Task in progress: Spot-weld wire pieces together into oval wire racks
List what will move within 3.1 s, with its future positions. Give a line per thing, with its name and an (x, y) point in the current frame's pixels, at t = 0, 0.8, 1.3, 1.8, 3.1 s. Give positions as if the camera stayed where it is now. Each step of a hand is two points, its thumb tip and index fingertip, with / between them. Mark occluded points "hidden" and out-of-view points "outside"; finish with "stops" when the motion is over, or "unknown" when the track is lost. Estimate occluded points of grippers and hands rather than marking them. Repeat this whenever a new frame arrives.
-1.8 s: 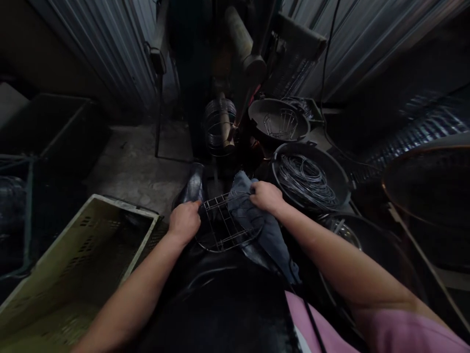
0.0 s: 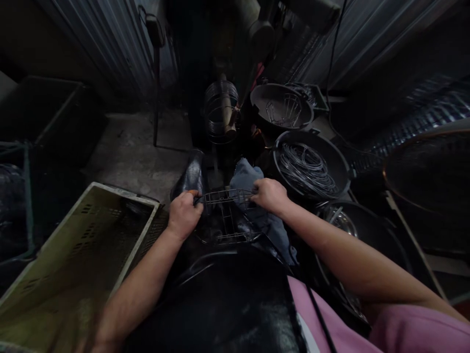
oval wire rack: (226, 214) (227, 216) (225, 216) (229, 215) (201, 198)
left hand: (197, 203)/(200, 195) (198, 206)/(200, 198) (198, 206)/(202, 196) (196, 208)/(201, 197) (165, 210)/(162, 203)
right hand: (251, 197)/(257, 194) (252, 194)/(254, 191) (251, 204)/(257, 198) (261, 208)/(253, 204) (240, 95)/(242, 94)

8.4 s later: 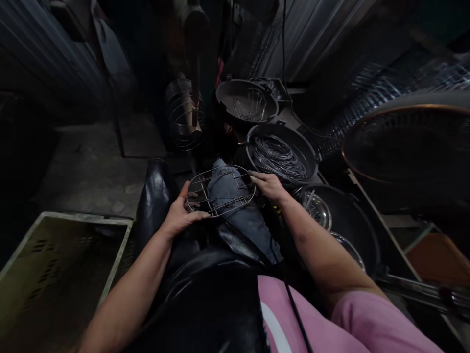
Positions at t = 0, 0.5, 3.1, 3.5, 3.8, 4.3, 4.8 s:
oval wire rack: (220, 192) (224, 187) hidden (221, 211) (218, 216) (199, 195) (203, 187)
oval wire ring: (221, 190) (226, 186) hidden (221, 213) (219, 217) (199, 194) (204, 187)
short straight wire piece: hidden hidden hidden hidden (276, 185) (252, 170) (206, 174)
right hand: (250, 179)/(248, 173) (253, 193)/(251, 168) (342, 191)/(339, 190) unknown

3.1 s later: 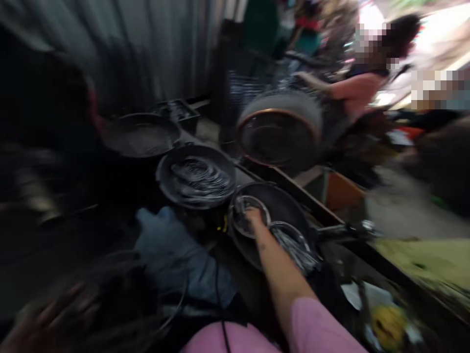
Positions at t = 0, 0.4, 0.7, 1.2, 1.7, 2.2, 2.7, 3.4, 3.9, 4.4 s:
oval wire rack: hidden (120, 328) (119, 336) (70, 331) (51, 337) (36, 330) (32, 330) (12, 299) (9, 289) outside
oval wire ring: hidden (120, 331) (121, 337) (71, 330) (54, 335) (38, 329) (35, 328) (15, 297) (12, 287) (2, 278)
short straight wire piece: hidden hidden (193, 230) (146, 241) (51, 311) (23, 313) (26, 321) (13, 273) (13, 261) (0, 258)

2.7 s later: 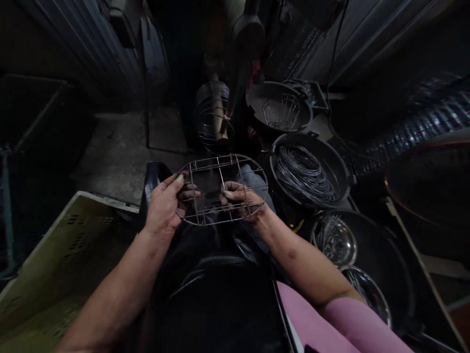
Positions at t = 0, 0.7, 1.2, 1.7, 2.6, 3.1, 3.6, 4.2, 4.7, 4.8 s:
oval wire rack: (220, 189) (224, 167) (225, 160) (226, 152) (241, 167) (248, 174) (234, 178) (236, 177) (238, 170) (238, 168)
oval wire ring: (222, 189) (226, 166) (227, 160) (228, 152) (242, 168) (249, 175) (235, 178) (237, 177) (239, 170) (239, 168)
short straight wire piece: (222, 182) (225, 152) (227, 146) (229, 140) (243, 156) (249, 163) (236, 171) (234, 164) (238, 158) (238, 155)
left hand: (185, 178)/(187, 175) (186, 150)/(186, 148) (189, 143)/(189, 142) (191, 134)/(191, 133) unknown
right hand: (227, 195)/(225, 192) (230, 171)/(228, 171) (230, 164)/(228, 164) (232, 153)/(231, 155) (317, 208)/(317, 206) (328, 241)/(325, 237) (338, 239)/(335, 238) (230, 177)/(228, 175) (231, 169)/(229, 167) (232, 169)/(229, 166)

